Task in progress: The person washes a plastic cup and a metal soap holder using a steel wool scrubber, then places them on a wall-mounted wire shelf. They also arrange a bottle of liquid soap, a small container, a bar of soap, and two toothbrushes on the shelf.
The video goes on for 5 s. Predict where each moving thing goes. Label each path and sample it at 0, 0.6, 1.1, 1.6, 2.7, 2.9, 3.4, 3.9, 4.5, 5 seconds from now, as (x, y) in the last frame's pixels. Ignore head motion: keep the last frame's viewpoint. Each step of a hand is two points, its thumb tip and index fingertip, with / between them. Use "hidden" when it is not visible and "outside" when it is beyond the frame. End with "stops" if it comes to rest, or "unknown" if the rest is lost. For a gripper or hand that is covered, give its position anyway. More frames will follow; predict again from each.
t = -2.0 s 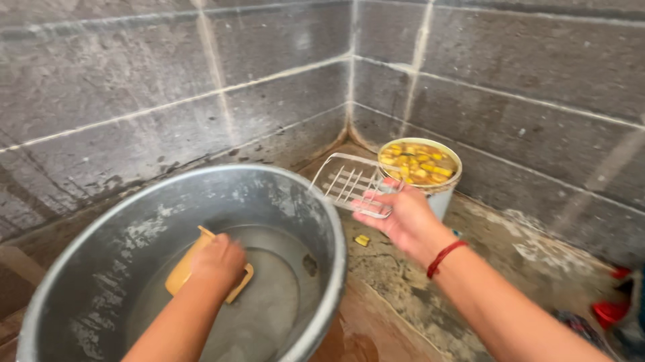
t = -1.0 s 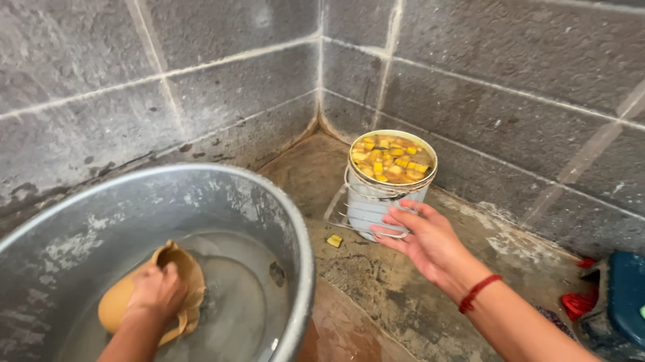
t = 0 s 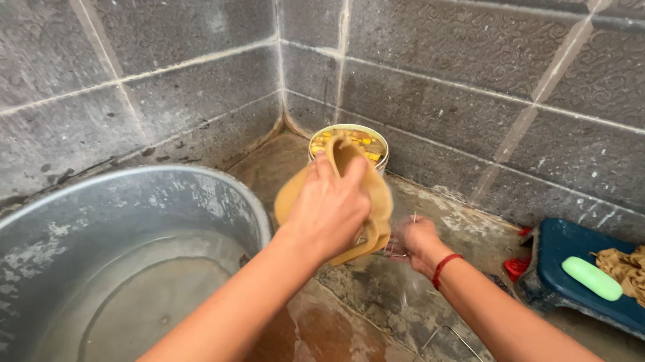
tan plastic mug: (328, 196) (344, 168) (320, 164) (169, 223) (150, 285) (150, 285) (150, 285) (150, 285) hidden hidden
metal wire soap holder: (395, 239) (398, 237) (417, 229) (410, 241) (436, 203) (441, 214) (395, 224) (436, 144) outside hidden
left hand: (352, 213)/(347, 192) (387, 189)/(381, 175) (338, 179)/(316, 159) (197, 215)/(154, 198) (421, 231)/(411, 221) (438, 216)/(434, 219) (391, 225)/(393, 227) (430, 138)/(431, 139) outside unknown
right hand: (396, 226)/(397, 220) (417, 230)/(412, 219) (439, 215)/(436, 209) (432, 224)/(430, 218) (486, 194)/(475, 206) (507, 204)/(485, 210) (457, 231)/(448, 229) (461, 142)/(463, 136) outside unknown

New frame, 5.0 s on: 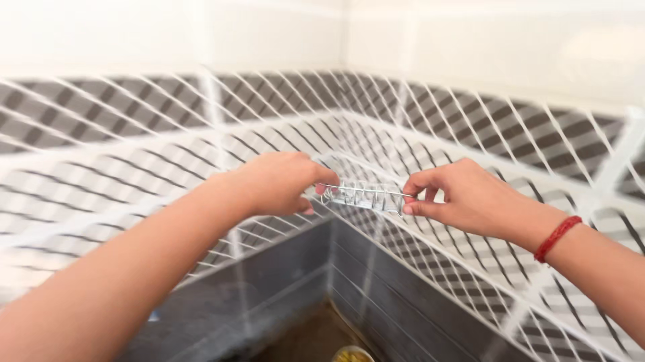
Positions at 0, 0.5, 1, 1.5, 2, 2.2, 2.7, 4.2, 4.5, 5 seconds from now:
metal wire soap holder: (363, 199) outside outside outside outside outside outside hidden hidden hidden
left hand: (305, 213)/(333, 188) outside outside outside outside outside outside (355, 302)/(377, 262) outside outside
right hand: (408, 211)/(412, 206) outside/(4, 219) outside outside outside outside outside (488, 353)/(457, 292) outside outside

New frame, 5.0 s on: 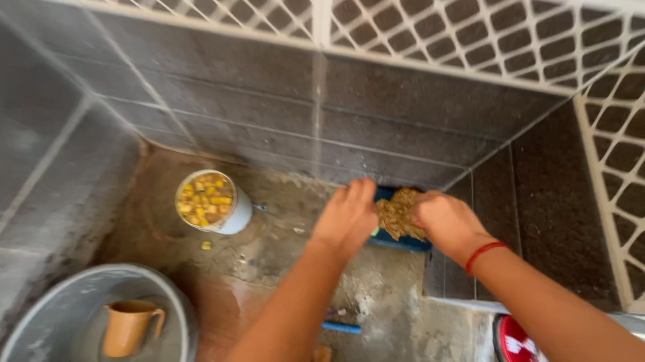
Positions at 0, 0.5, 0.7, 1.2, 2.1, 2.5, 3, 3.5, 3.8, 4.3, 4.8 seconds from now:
green bar of soap: (375, 231) (375, 231) (375, 231) (375, 231) (370, 228) (370, 201) (351, 149) outside hidden hidden hidden
left hand: (363, 217)/(363, 204) (343, 218)/(348, 212) (351, 220)/(357, 197) (356, 235)/(362, 217) (362, 232)/(364, 213) (357, 205)/(358, 198) (341, 128)/(339, 131) outside unknown
right hand: (426, 222)/(421, 221) (425, 232)/(415, 222) (418, 234)/(405, 212) (374, 246)/(376, 220) (375, 235)/(374, 220) (373, 208)/(370, 194) (348, 157)/(337, 134) outside unknown

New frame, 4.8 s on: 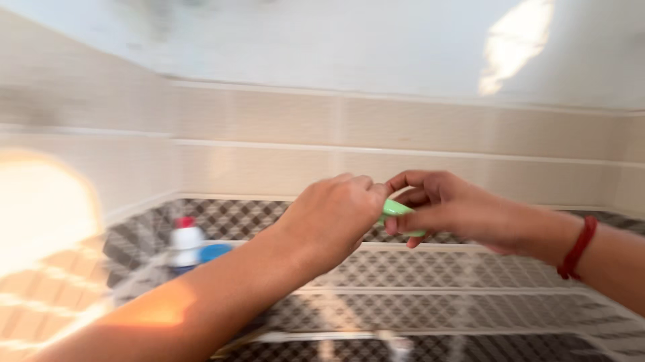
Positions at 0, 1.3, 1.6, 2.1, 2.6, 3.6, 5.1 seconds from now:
green bar of soap: (399, 214) (171, 272) (177, 293) (180, 308) (180, 308) hidden hidden
left hand: (359, 222)/(369, 206) (155, 275)/(167, 261) (160, 293)/(163, 289) (162, 314)/(162, 313) (160, 311)/(165, 308) (163, 286)/(206, 254) outside
right hand: (382, 222)/(372, 203) (169, 287)/(180, 271) (173, 302)/(183, 290) (175, 319)/(183, 303) (183, 293)/(184, 280) (292, 266)/(271, 255) outside

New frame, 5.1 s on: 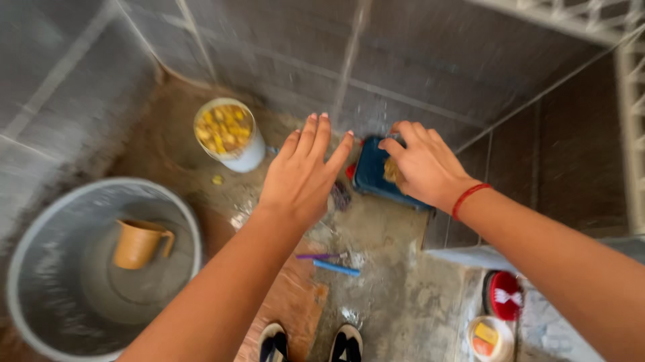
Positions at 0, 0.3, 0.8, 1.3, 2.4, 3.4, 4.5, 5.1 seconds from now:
blue toothbrush case: (337, 267) (337, 267) (337, 267) (348, 253) (375, 176) hidden hidden hidden
left hand: (318, 177)/(346, 130) (322, 223)/(334, 194) (335, 246)/(336, 235) (337, 252)/(336, 247) (344, 180)/(349, 172) unknown
right hand: (404, 174)/(385, 147) (375, 227)/(361, 206) (358, 257)/(354, 241) (356, 256)/(355, 249) (393, 184)/(394, 173) unknown

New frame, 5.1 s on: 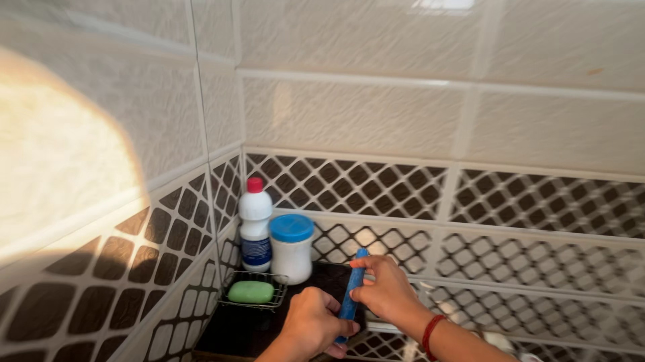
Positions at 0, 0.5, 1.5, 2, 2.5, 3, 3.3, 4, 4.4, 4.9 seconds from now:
blue toothbrush case: (352, 292) (316, 286) hidden hidden outside hidden hidden hidden hidden hidden
left hand: (356, 329)/(341, 322) (323, 313)/(306, 306) (312, 273)/(315, 230) (344, 305)/(378, 241) outside unknown
right hand: (352, 293)/(353, 263) (316, 294)/(319, 269) (327, 272)/(328, 233) (423, 307)/(418, 236) outside unknown

